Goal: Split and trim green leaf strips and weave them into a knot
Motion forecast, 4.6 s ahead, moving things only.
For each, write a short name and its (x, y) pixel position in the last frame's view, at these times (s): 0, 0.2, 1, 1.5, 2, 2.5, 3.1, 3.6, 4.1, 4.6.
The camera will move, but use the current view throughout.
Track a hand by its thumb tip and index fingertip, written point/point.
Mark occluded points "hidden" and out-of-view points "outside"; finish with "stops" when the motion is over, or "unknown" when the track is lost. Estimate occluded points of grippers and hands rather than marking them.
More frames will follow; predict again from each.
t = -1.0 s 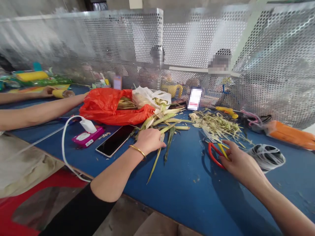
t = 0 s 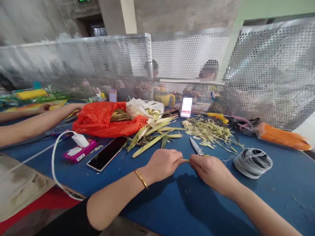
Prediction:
red and yellow scissors: (199, 151) (199, 151) (199, 151) (199, 151) (199, 151) (199, 151) (201, 158) (204, 150) (214, 150) (215, 150)
narrow green leaf strip: (186, 161) (179, 170) (173, 173) (174, 177) (181, 177) stops
pale green leaf, split into strips: hidden hidden hidden (167, 122) (194, 136) (190, 137) (164, 121) (160, 120) (168, 124) (172, 128)
left hand: (186, 161)/(178, 166) (175, 166)/(166, 175) (164, 126)/(167, 129) (167, 120)/(168, 121) (195, 136)/(194, 135) (192, 132)/(190, 134) (166, 120)/(165, 122) (161, 118)/(161, 120) (170, 123)/(170, 123) (177, 126)/(175, 127)
right hand: (190, 161)/(195, 171) (187, 170)/(196, 179) (189, 182)/(174, 170) (183, 182)/(178, 184) (205, 136)/(202, 128) (200, 146)/(202, 155) (210, 168)/(204, 155) (200, 154)/(198, 147) (211, 140)/(204, 146) (212, 140)/(207, 145)

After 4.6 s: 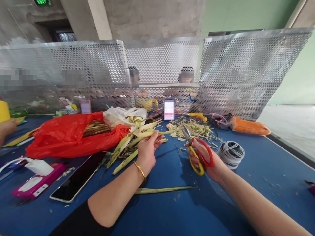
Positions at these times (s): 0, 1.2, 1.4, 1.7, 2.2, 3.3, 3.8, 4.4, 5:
red and yellow scissors: (195, 150) (187, 166) stops
pale green leaf, split into strips: (155, 134) (177, 156) (173, 154) (175, 157) (175, 157) (171, 151) (172, 139) (148, 135) (164, 145)
split green leaf strip: hidden hidden hidden hidden hidden hidden hidden (231, 133) (184, 190)
left hand: (159, 131)/(158, 132) (184, 147)/(180, 152) (180, 145)/(177, 148) (182, 149)/(177, 150) (181, 147)/(175, 148) (174, 139)/(171, 143) (166, 135)/(163, 139) (152, 130)/(148, 132) (167, 133)/(163, 135)
right hand: (193, 140)/(190, 146) (183, 136)/(179, 139) (174, 137)/(179, 138) (176, 140)/(181, 141) (181, 137)/(184, 137) (174, 147)/(175, 144) (179, 137)/(181, 140) (223, 108)/(227, 113) (172, 150)/(173, 155)

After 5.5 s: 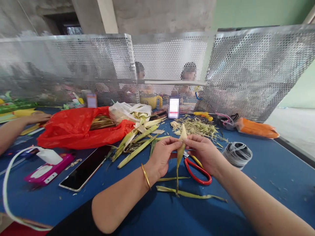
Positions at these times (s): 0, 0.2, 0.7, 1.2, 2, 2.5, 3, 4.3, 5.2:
pale green leaf, split into strips: (180, 153) (182, 152) (180, 151) (180, 152) (175, 141) (167, 139) (174, 148) (185, 156) (160, 148)
left hand: (185, 141)/(182, 143) (186, 141)/(182, 144) (184, 141)/(179, 145) (183, 141)/(179, 144) (171, 136)/(171, 140) (161, 130)/(159, 134) (177, 135)/(176, 135) (189, 144)/(188, 150) (175, 133)/(175, 141)
right hand: (183, 139)/(186, 143) (181, 141)/(184, 145) (179, 142)/(181, 147) (181, 138)/(182, 146) (186, 135)/(188, 141) (217, 119)/(223, 129) (186, 135)/(189, 144) (191, 133)/(188, 130) (185, 138)/(185, 139)

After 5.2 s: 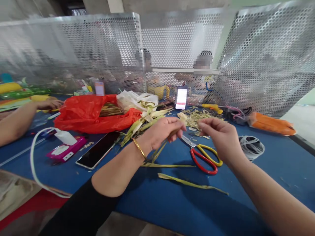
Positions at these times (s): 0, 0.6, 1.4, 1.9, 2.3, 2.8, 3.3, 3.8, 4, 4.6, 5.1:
red and yellow scissors: (199, 154) (199, 154) (199, 154) (199, 154) (199, 154) (198, 151) (202, 137) (205, 141) stops
pale green leaf, split into strips: (168, 136) (168, 134) (185, 145) (184, 147) (177, 137) (173, 135) (164, 131) (168, 135) stops
split green leaf strip: (191, 184) (189, 170) hidden hidden hidden hidden hidden hidden hidden hidden hidden
left hand: (185, 122)/(184, 130) (181, 118)/(181, 124) (197, 131)/(194, 140) (199, 132)/(197, 143) (189, 131)/(188, 139) (182, 130)/(183, 136) (174, 123)/(177, 127) (181, 128)/(182, 132) (180, 128)/(180, 133) stops
right hand: (194, 128)/(194, 129) (180, 148)/(181, 151) (193, 126)/(197, 132) (193, 131)/(195, 133) (196, 143)/(194, 137) (204, 158)/(196, 145) (198, 143)/(195, 136) (195, 143)/(192, 142) (196, 144)/(192, 141) (195, 146)/(192, 142) (195, 142)/(191, 143)

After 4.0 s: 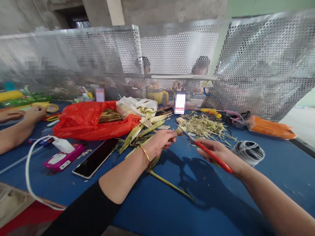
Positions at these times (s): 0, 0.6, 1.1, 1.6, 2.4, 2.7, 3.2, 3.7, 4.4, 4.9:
red and yellow scissors: (203, 147) (203, 148) (202, 148) (202, 149) (202, 145) (196, 156) (208, 164) stops
narrow green leaf strip: (170, 184) (170, 184) (170, 184) (170, 184) (170, 184) (170, 184) (170, 184) (178, 150) (185, 148) (182, 151)
pale green leaf, split into strips: (167, 140) (167, 141) (167, 141) (168, 140) (161, 145) (157, 139) (157, 141) (153, 141) (176, 146) (174, 149)
left hand: (178, 134)/(179, 139) (180, 134)/(178, 139) (179, 134)/(178, 138) (179, 134)/(176, 139) (175, 124)/(177, 129) (159, 117)/(158, 118) (153, 118)/(150, 120) (149, 115)/(151, 116) (184, 128)/(186, 133) (181, 127)/(182, 135)
right hand: (194, 150)/(190, 147) (194, 152)/(191, 148) (193, 149)/(190, 150) (191, 151)/(191, 149) (196, 147)/(201, 140) (197, 157)/(199, 154) (165, 153)/(169, 166) (177, 154)/(180, 162) (184, 149)/(186, 157) (179, 151)/(181, 158)

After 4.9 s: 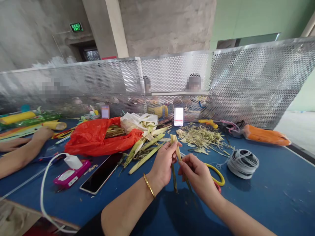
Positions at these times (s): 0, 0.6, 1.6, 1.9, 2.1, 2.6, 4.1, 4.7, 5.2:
red and yellow scissors: (212, 173) (212, 173) (212, 173) (212, 173) (212, 173) (212, 173) (194, 171) (177, 191) (177, 191)
pale green leaf, split into strips: (174, 159) (174, 171) (177, 160) (188, 151) (192, 160) (184, 151) (168, 165) (170, 172) (171, 176)
thin grey string end: hidden hidden hidden hidden hidden (218, 166) (218, 166) (219, 154) (215, 153)
left hand: (179, 139)/(180, 146) (168, 134)/(168, 140) (165, 138)/(168, 143) (163, 137)/(168, 130) (194, 163)/(195, 154) (184, 151)/(181, 161) (181, 151)/(181, 158) (186, 157)/(185, 164) (189, 159)/(185, 166)
right hand: (179, 161)/(181, 168) (175, 164)/(180, 175) (183, 165)/(186, 173) (195, 158)/(198, 164) (193, 163)/(192, 168) (209, 145)/(209, 153) (206, 186)/(202, 183) (217, 163)/(214, 165) (214, 161)/(213, 164)

